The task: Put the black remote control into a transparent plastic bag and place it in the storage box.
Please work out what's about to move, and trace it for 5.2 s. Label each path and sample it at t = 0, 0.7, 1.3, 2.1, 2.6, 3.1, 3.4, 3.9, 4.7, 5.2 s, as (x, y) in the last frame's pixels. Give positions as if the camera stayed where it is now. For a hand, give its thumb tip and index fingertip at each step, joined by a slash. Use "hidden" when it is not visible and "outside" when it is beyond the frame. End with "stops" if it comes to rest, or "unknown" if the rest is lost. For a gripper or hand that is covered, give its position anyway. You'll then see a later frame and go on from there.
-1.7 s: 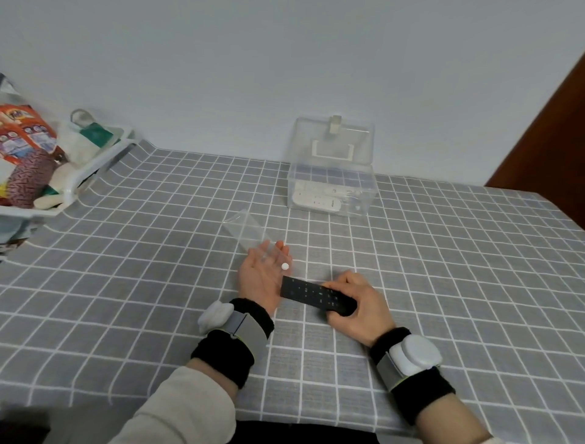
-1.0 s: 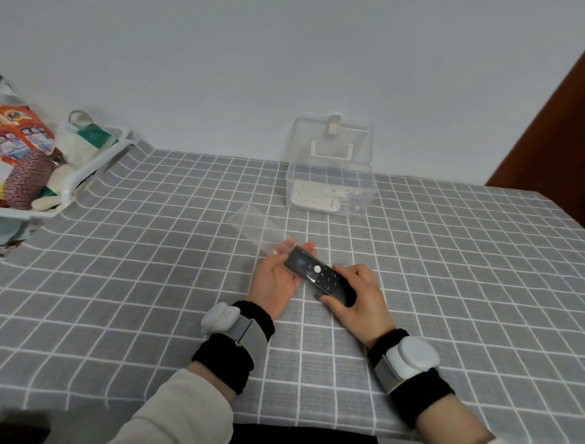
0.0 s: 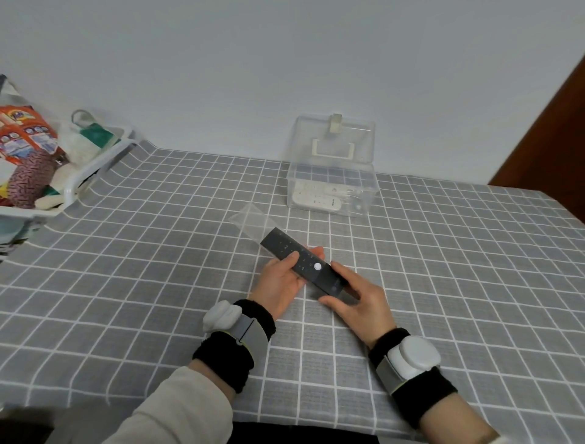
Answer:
black remote control: (304, 262) (303, 260) (315, 253) (312, 250) (314, 250) (297, 245) (291, 240) (300, 247) (305, 254) (303, 253)
transparent plastic bag: (283, 245) (292, 248) (315, 254) (312, 253) (314, 253) (298, 247) (292, 243) (300, 250) (304, 256) (303, 255)
left hand: (298, 251)/(311, 248) (299, 250)/(310, 241) (319, 270)/(331, 261) (318, 266)/(329, 258) (322, 272)/(330, 260) (309, 265)/(313, 247) (305, 260)/(305, 242) (317, 270)/(309, 243) (319, 261)/(312, 250) (318, 262)/(312, 251)
right hand: (318, 301)/(329, 262) (322, 302)/(324, 270) (322, 301)/(324, 263) (326, 295)/(324, 270) (327, 292)/(327, 268) (327, 296)/(322, 281) (327, 299)/(317, 290) (319, 298)/(318, 290) (317, 299)/(314, 281) (317, 296)/(312, 283)

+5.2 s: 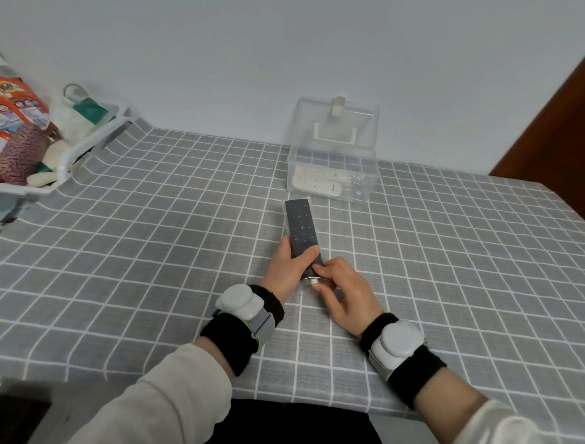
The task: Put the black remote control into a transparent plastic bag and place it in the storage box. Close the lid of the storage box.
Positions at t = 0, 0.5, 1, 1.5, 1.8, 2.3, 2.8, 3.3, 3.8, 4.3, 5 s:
black remote control: (303, 237) (303, 228) (314, 203) (319, 141) (330, 127) (337, 150) (325, 173) stops
transparent plastic bag: (303, 239) (302, 231) (312, 202) (317, 144) (330, 131) (337, 154) (326, 178) (326, 178) (326, 178) hidden hidden
left hand: (318, 247)/(312, 235) (320, 245)/(313, 230) (322, 212)/(322, 199) (299, 133)/(300, 132) (291, 124)/(291, 125) (293, 146)/(294, 147) (293, 148)/(294, 148) (294, 148)/(299, 149) (280, 136)/(300, 149) (297, 139)/(302, 152) (298, 140)/(300, 151)
right hand: (316, 279)/(312, 266) (314, 283)/(314, 258) (323, 255)/(324, 247) (352, 169)/(353, 175) (363, 134)/(371, 139) (361, 151)/(367, 153) (351, 176)/(358, 174) (372, 132)/(378, 135) (401, 123)/(381, 130) (368, 154)/(376, 148) (329, 175)/(363, 157)

